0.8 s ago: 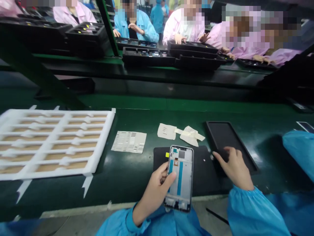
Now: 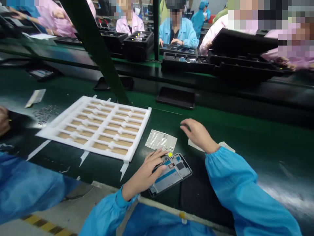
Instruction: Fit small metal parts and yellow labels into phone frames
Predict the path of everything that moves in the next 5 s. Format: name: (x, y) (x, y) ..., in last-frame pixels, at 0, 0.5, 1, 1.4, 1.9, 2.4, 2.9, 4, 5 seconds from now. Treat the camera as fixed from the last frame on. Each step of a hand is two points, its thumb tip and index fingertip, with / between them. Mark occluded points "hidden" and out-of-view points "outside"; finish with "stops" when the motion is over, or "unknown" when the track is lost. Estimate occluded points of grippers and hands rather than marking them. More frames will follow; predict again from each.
phone frame with blue strips: (169, 175) (167, 179) (168, 179) (178, 175) (205, 183) (208, 186) (206, 187) (174, 174) (160, 175)
left hand: (165, 167)/(167, 169) (168, 170)/(167, 173) (168, 170)/(166, 173) (175, 173)/(172, 177) (205, 186)/(208, 178) (206, 188)/(209, 186) (204, 187)/(203, 196) (174, 167)/(178, 166) (165, 163)/(168, 164)
right hand: (182, 127)/(180, 125) (172, 146)/(171, 148) (180, 137)/(178, 140) (200, 153)/(201, 153) (216, 184)/(215, 179) (219, 190)/(221, 186) (222, 196)/(219, 195) (191, 150)/(188, 151) (179, 138)/(178, 141)

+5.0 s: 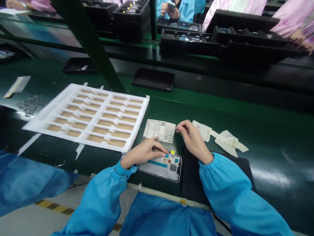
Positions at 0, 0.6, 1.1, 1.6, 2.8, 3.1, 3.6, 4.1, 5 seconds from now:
phone frame with blue strips: (161, 166) (203, 170) (210, 172) (201, 177) (201, 178) (203, 179) (103, 140) (56, 122) (62, 119)
left hand: (166, 154)/(169, 154) (205, 174)/(210, 172) (192, 175)/(211, 173) (195, 179)/(200, 175) (197, 179)/(203, 176) (198, 181)/(203, 178) (91, 138)/(96, 133) (46, 120)/(44, 115) unknown
right hand: (181, 128)/(179, 131) (219, 165)/(217, 163) (231, 175)/(237, 172) (213, 177)/(211, 175) (214, 191)/(205, 182) (216, 191)/(210, 182) (235, 177)/(235, 172) (236, 168)/(234, 163) (242, 170)/(239, 166)

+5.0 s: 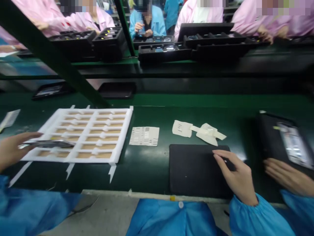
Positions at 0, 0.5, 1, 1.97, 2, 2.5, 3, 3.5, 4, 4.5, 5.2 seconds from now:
phone frame with blue strips: (296, 146) (270, 141) (244, 148) (164, 170) (162, 170) (144, 166) (144, 174) (146, 175) (146, 177) (148, 175) (182, 166)
shallow black tray: (286, 143) (286, 143) (286, 143) (234, 104) (224, 97) (146, 89) stops
right hand: (217, 158)/(215, 154) (260, 147)/(281, 144) unknown

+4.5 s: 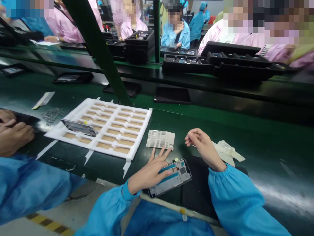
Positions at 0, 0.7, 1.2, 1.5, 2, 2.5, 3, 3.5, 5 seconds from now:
phone frame with blue strips: (169, 178) (202, 176) (208, 171) (208, 171) (210, 179) (210, 178) (205, 175) (165, 174) (207, 171)
left hand: (172, 172)/(169, 173) (196, 173)/(194, 174) (205, 177)/(208, 176) (202, 174)/(206, 174) (207, 180)/(209, 180) (208, 180)/(210, 178) (205, 177)/(209, 176) (168, 162)/(170, 163) (200, 173)/(205, 171)
right hand: (188, 132)/(188, 135) (218, 175)/(210, 166) (213, 176)/(214, 180) (222, 177)/(222, 172) (222, 183)/(221, 183) (225, 184)/(215, 178) (225, 183)/(211, 176) (172, 141)/(170, 144) (222, 173)/(222, 169)

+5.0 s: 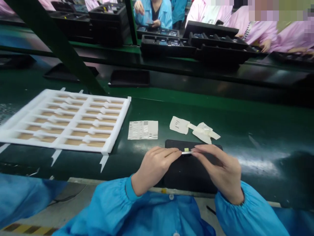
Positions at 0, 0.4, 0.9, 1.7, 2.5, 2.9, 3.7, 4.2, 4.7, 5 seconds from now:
phone frame with blue strips: (182, 153) (179, 154) (176, 155) (172, 154) (177, 156) (98, 146) (37, 127) (48, 128) stops
left hand: (175, 156)/(181, 153) (167, 156)/(178, 151) (169, 154)/(174, 152) (170, 155)/(175, 152) (166, 156)/(173, 152) (72, 144)/(83, 140) (27, 120)/(25, 121) (179, 146)/(185, 142) (206, 155)/(205, 142) (206, 154)/(206, 142)
right hand: (194, 152)/(194, 149) (188, 154)/(186, 151) (181, 152)/(178, 152) (179, 153)/(174, 149) (183, 159)/(181, 150) (201, 151)/(201, 143) (209, 145)/(208, 142) (216, 138)/(215, 138) (203, 131)/(201, 133) (206, 128)/(206, 130)

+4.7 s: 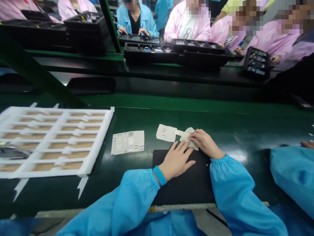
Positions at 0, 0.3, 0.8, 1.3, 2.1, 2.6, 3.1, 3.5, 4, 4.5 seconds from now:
tiny metal strip: hidden hidden (190, 137) (186, 140) (184, 143) (184, 144) (183, 144) (184, 145) (179, 156) (178, 158)
left hand: (195, 162)/(193, 149) (195, 161)/(193, 149) (195, 159)/(193, 147) (191, 154)/(191, 147) (183, 143)/(184, 140) (182, 143)/(184, 145) (182, 142)/(184, 145) (182, 146)/(184, 146) (177, 157)/(181, 160) (176, 159)/(179, 162)
right hand: (190, 138)/(188, 139) (193, 134)/(192, 136) (191, 137)/(191, 135) (188, 142)/(187, 137) (186, 144)/(187, 142) (186, 145)/(186, 142) (185, 145)/(187, 143) (185, 145)/(189, 143) (181, 156)/(187, 152) (179, 157)/(185, 154)

